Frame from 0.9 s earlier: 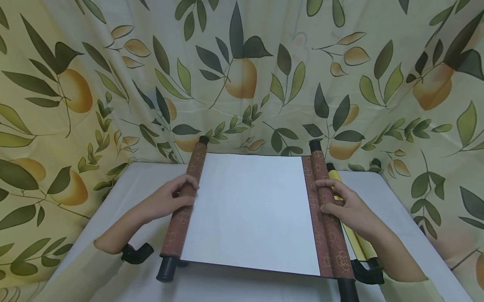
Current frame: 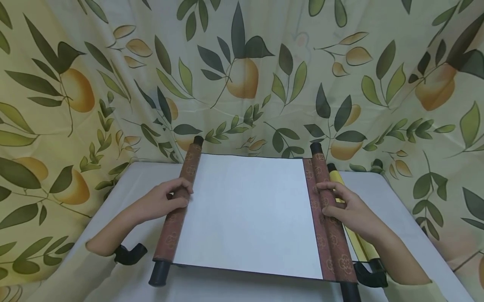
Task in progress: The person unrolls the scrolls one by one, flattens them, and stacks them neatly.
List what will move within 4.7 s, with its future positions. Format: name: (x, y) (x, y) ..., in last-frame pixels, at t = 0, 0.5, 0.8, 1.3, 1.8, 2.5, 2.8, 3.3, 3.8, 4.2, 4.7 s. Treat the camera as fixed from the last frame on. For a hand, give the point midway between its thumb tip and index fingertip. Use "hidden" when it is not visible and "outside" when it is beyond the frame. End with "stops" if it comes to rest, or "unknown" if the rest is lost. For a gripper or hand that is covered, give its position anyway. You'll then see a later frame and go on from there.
white scroll with reddish-brown patterned ends: (253, 212) (251, 212) (251, 211) (249, 211) (246, 211) (244, 214) (243, 214) (240, 214) (238, 216) (237, 219) (237, 223)
left hand: (198, 198) (193, 195) (193, 195) (188, 194) (184, 197) (178, 197) (172, 195) (169, 197) (164, 196) (162, 199) (163, 205)
right hand: (328, 197) (329, 198) (330, 198) (331, 198) (330, 199) (332, 200) (332, 201) (333, 201) (334, 202) (333, 204) (329, 209)

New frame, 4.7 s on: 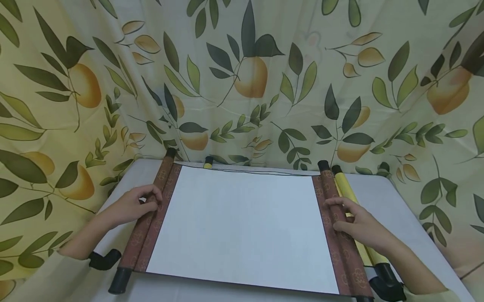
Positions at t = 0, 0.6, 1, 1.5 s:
white scroll with reddish-brown patterned ends: (243, 224) (249, 213) stops
left hand: (168, 203) (182, 190) (188, 189) (190, 195)
right hand: (336, 212) (332, 202) (330, 199) (328, 204)

